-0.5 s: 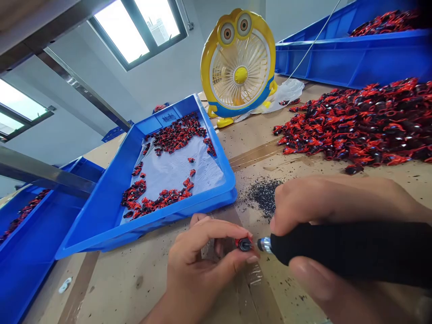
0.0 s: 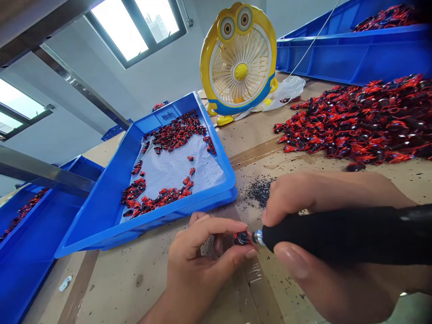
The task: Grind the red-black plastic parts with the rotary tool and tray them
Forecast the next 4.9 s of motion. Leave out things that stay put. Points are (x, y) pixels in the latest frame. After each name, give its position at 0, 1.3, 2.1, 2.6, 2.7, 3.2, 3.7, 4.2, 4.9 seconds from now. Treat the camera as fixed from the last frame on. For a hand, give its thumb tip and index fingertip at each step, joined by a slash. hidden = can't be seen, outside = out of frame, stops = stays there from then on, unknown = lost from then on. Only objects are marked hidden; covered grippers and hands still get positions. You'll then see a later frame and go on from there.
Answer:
black rotary tool: (348, 235) (352, 247) (350, 241) (347, 236) (346, 236) (345, 237) (369, 226) (374, 229) (357, 249)
left hand: (249, 238)/(246, 232) (247, 233)/(249, 236) (242, 232)/(249, 229) (239, 231)/(246, 231) (240, 231)/(245, 231) (239, 231)/(245, 231) (248, 229)/(246, 228) (245, 229)/(246, 230) (240, 233)/(248, 234)
right hand: (273, 229)/(282, 238) (278, 241)/(282, 247) (280, 236)/(276, 239) (283, 229)/(275, 236) (281, 231)/(275, 238) (279, 227)/(272, 237) (293, 231)/(292, 220) (285, 233)/(289, 231) (289, 241)/(285, 249)

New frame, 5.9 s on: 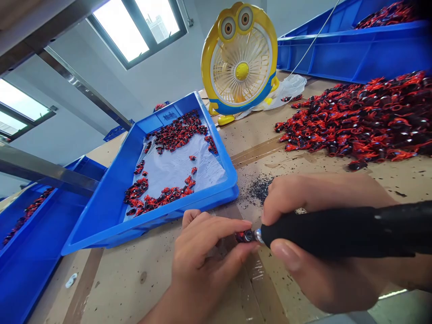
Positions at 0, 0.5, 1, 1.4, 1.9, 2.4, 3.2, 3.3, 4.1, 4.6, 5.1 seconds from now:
black rotary tool: (344, 232) (346, 231) (349, 232) (356, 225) (367, 219) (367, 219) (355, 232) (351, 230) (341, 219) (341, 214) (340, 214)
red-black plastic part: (246, 236) (244, 234) (246, 236) (244, 234) (242, 233) (241, 233) (245, 234) (245, 234) (246, 232) (244, 230) (242, 228)
right hand: (277, 228)/(273, 232) (283, 227)/(275, 234) (281, 226)/(270, 231) (280, 230)/(278, 230) (290, 224)/(292, 220) (290, 223)/(292, 218) (291, 229)/(285, 232) (285, 228)/(279, 232) (267, 226)/(265, 221) (267, 223)/(264, 221) (266, 222)/(263, 220)

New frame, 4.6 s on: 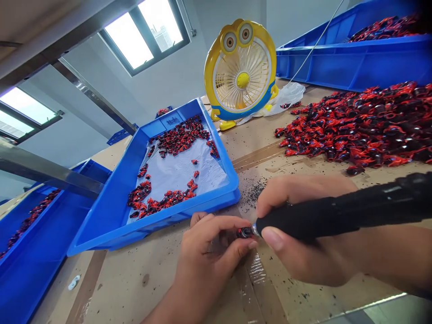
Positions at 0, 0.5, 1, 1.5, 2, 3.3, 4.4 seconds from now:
black rotary tool: (334, 215) (333, 216) (334, 214) (338, 217) (351, 214) (361, 226) (346, 229)
left hand: (239, 230)/(249, 230) (237, 230)/(246, 227) (237, 228)/(248, 229) (241, 231)/(250, 230) (242, 228)/(248, 227) (256, 233)/(251, 232) (237, 230)/(248, 231)
right hand: (266, 224)/(264, 223) (265, 224)/(262, 222) (268, 223)/(266, 224) (264, 225)/(268, 217) (281, 215)/(284, 215) (291, 223)/(292, 225) (277, 227)/(270, 229)

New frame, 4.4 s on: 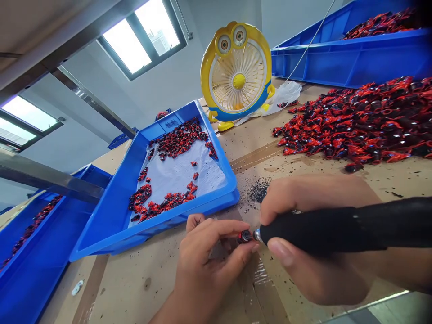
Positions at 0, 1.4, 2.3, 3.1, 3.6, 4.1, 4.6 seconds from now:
black rotary tool: (343, 229) (336, 217) (327, 203) (329, 205) (328, 210) (346, 193) (349, 207)
left hand: (237, 231)/(248, 233) (244, 233)/(249, 234) (238, 229)/(246, 230) (237, 231)/(253, 234) (236, 232)/(251, 233) (247, 232)/(242, 227) (256, 239)/(246, 233)
right hand: (275, 229)/(268, 230) (266, 230)/(265, 227) (258, 225)/(260, 226) (261, 226)/(264, 227) (264, 223)/(266, 228) (277, 197)/(282, 206) (306, 261)/(294, 215)

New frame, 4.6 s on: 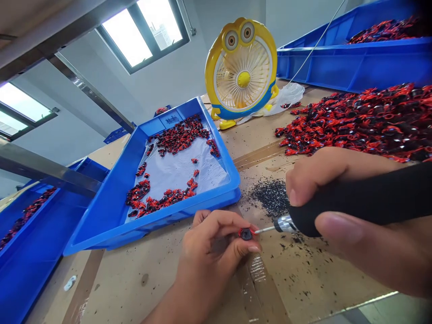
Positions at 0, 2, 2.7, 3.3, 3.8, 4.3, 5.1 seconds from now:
black rotary tool: (365, 202) (275, 195) (346, 213) (404, 198) (368, 149) (341, 212) (345, 227)
red-black plastic part: hidden hidden hidden (193, 206) (233, 238) (233, 246) (230, 245)
left hand: (258, 236)/(249, 230) (288, 89)/(280, 87) (197, 165)/(195, 159) (199, 209)/(196, 201) (253, 253)/(241, 228) (250, 256)/(242, 237) (260, 269)/(244, 228)
right hand: (321, 254)/(303, 211) (227, 209)/(226, 200) (262, 248)/(263, 237) (287, 216)/(274, 212) (331, 157)/(305, 150) (310, 235)/(298, 211) (279, 268)/(286, 223)

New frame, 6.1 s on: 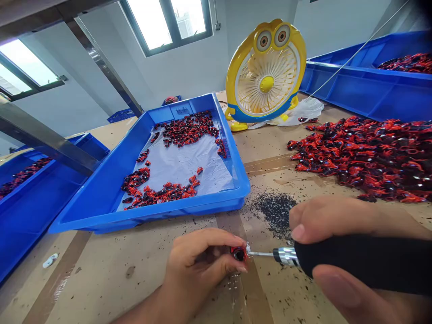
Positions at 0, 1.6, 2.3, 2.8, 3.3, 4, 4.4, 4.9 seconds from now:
black rotary tool: (368, 262) (341, 288) (357, 277) (378, 270) (366, 277) (347, 286) (341, 283) (343, 274)
right hand: (283, 267)/(300, 235) (254, 292)/(269, 240) (262, 293)/(280, 254) unknown

